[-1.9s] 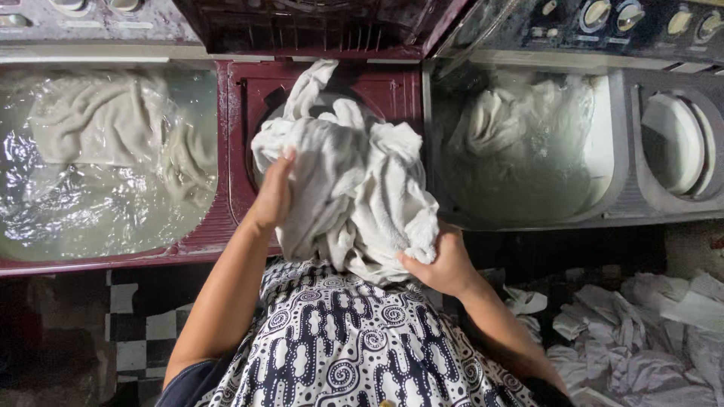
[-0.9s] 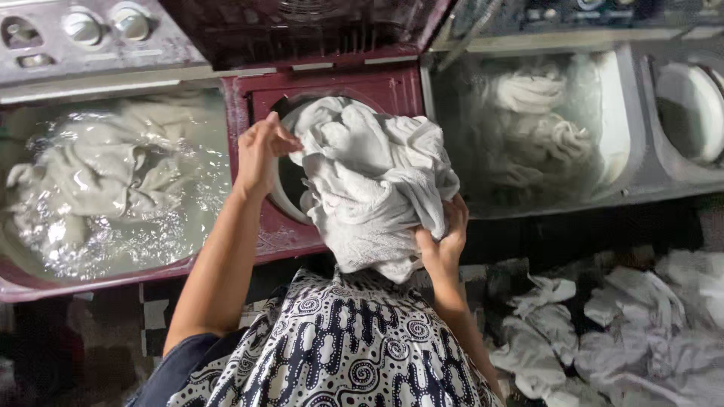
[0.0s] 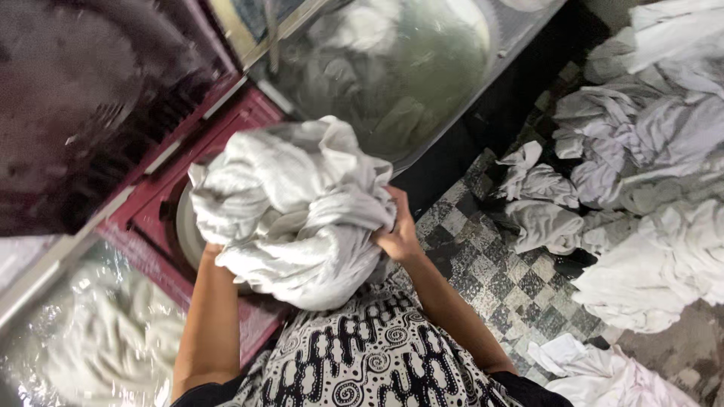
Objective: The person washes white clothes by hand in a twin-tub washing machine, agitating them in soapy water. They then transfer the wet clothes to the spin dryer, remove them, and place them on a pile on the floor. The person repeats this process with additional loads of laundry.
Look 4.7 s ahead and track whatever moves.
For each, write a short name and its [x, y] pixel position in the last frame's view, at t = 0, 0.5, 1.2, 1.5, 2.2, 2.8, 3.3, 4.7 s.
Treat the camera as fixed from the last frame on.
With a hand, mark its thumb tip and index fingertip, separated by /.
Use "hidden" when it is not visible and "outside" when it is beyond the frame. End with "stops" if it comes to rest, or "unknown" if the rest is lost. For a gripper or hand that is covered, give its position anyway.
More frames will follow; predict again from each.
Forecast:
bundle of white towels: [296, 213] [350, 209] [494, 265] [564, 295] [635, 260] [600, 257] [614, 272] [691, 284]
left hand: [237, 191]/[246, 193] [280, 185]/[284, 184] [478, 235]/[470, 225] [570, 251]/[555, 238] [664, 230]/[636, 213] [614, 267]/[596, 235] [626, 289]/[625, 252] [666, 312]/[680, 282]
right hand: [377, 233]/[384, 188] [427, 208]/[441, 190] [604, 294]/[612, 271] [711, 331]/[718, 309] [712, 283]/outside [633, 274]/[671, 280] [645, 311]/[665, 315] [674, 295]/outside

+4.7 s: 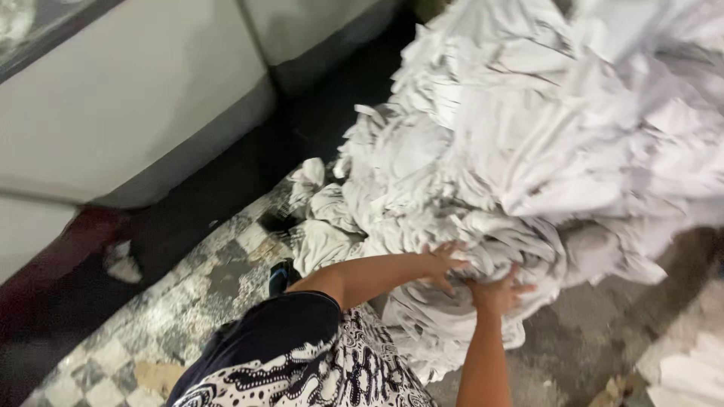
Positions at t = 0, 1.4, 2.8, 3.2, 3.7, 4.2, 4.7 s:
bundle of white towels: [498, 258] hidden hidden [498, 115] stops
left hand: [448, 297]/[470, 263] outside outside outside outside outside [230, 161]/[236, 156]
right hand: [463, 276]/[517, 261] outside outside [199, 169]/[210, 170] [255, 194]/[269, 196] [252, 170]/[266, 163] [232, 161]/[241, 149]

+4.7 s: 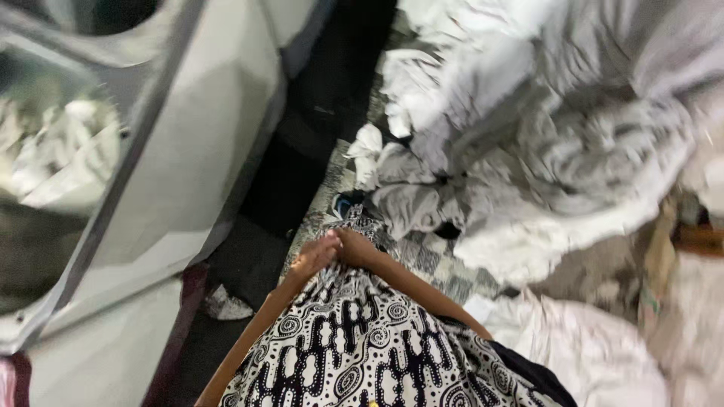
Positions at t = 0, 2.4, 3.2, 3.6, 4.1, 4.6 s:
left hand: [329, 255]/[330, 246] outside outside outside outside outside
right hand: [329, 253]/[331, 238] outside outside outside [70, 158]/[58, 147] [34, 153]/[18, 131]

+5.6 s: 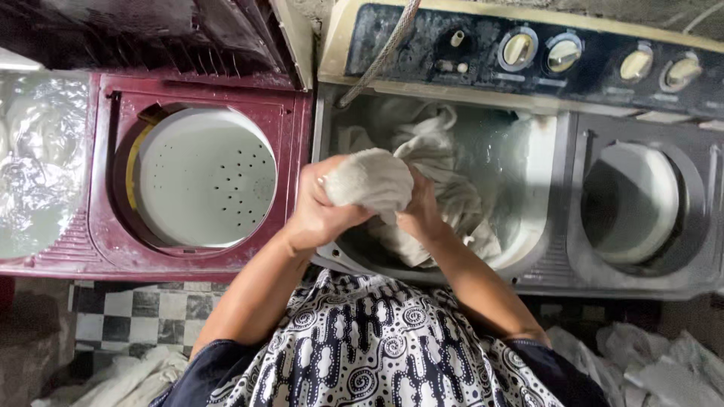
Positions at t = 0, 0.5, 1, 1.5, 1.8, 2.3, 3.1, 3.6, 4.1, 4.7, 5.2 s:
wet white towel: [382, 187] [123, 176] [290, 183] [309, 174] [244, 180] [210, 183] [244, 173] stops
large wet white towel: [419, 124] [419, 124] [419, 124] [419, 124] [419, 124] [419, 124] [411, 155] [409, 176] [394, 170] [404, 177] [399, 170]
left hand: [366, 208]/[373, 170] [38, 190]/[21, 175] [220, 198]/[195, 164] [284, 196]/[266, 179] [195, 184]/[189, 187] [180, 178]/[171, 180] [376, 181]/[366, 180] [399, 231]/[397, 222] [353, 209]/[356, 191] [371, 180]/[360, 166] [362, 199]/[363, 196]
right hand: [373, 197]/[382, 168] [151, 179]/[132, 143] [372, 202]/[382, 163] [359, 183]/[360, 159] [260, 176]/[245, 163] [242, 173]/[237, 170] [379, 197]/[384, 189] [411, 166]/[424, 160] [390, 127]/[401, 111] [384, 234]/[388, 220] [407, 199]/[412, 187]

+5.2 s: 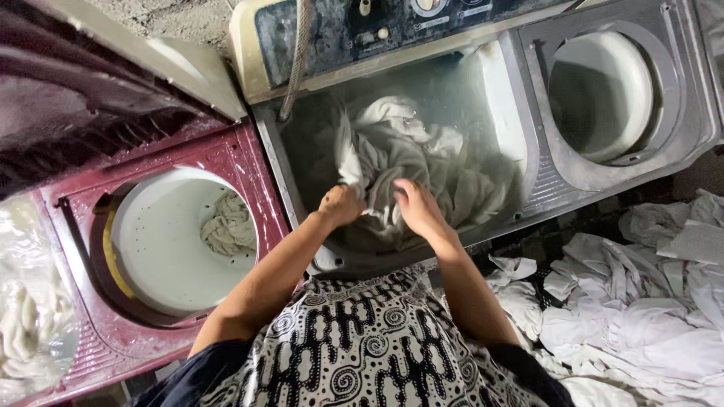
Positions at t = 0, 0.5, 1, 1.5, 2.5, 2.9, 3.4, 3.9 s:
large wet white towel: [382, 164] [368, 181] [390, 177] [399, 195] [373, 194] [373, 194] [365, 212] [78, 255]
cream washing machine knob: hidden hidden hidden hidden outside outside outside [479, 15]
left hand: [356, 206]/[356, 202] [356, 244]/[343, 237] [383, 203]/[377, 175] [381, 201]/[382, 193] [330, 229]/[325, 211] [329, 227]/[326, 213] [352, 221]/[338, 214] outside
right hand: [397, 195]/[398, 181] [379, 141]/[379, 130] [404, 236]/[408, 233] [415, 238]/[429, 230] outside outside [359, 220]/[370, 164] [166, 245]/[150, 177]

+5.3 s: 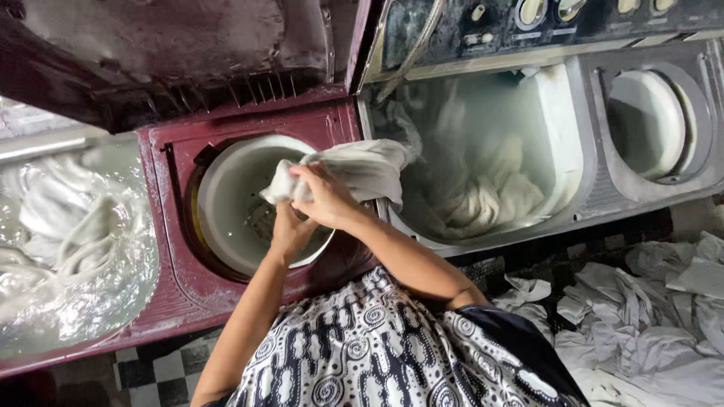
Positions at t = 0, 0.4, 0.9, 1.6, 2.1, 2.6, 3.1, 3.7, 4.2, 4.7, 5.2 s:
large wet white towel: [345, 172] [354, 184] [339, 173] [342, 182] [352, 191] [289, 190] [338, 172] [352, 191] [289, 183] [331, 162] [326, 170]
left hand: [323, 215]/[292, 181] [326, 226]/[310, 188] [296, 204]/[290, 194] [295, 225]/[275, 193] [300, 207]/[293, 196] [247, 235]/[234, 223] [307, 216]/[278, 181] [327, 213]/[305, 200] [244, 207]/[204, 195] [279, 183]/[258, 164] [383, 169]/[370, 131]
right hand: [297, 197]/[293, 167] [399, 178]/[400, 145] [397, 142]/[389, 131] [382, 173]/[384, 137] [393, 195]/[403, 169] [281, 197]/[283, 178] [410, 161]/[405, 133] [392, 191]/[402, 166] [337, 175]/[340, 161] [381, 167]/[375, 143] [384, 164]/[389, 139]

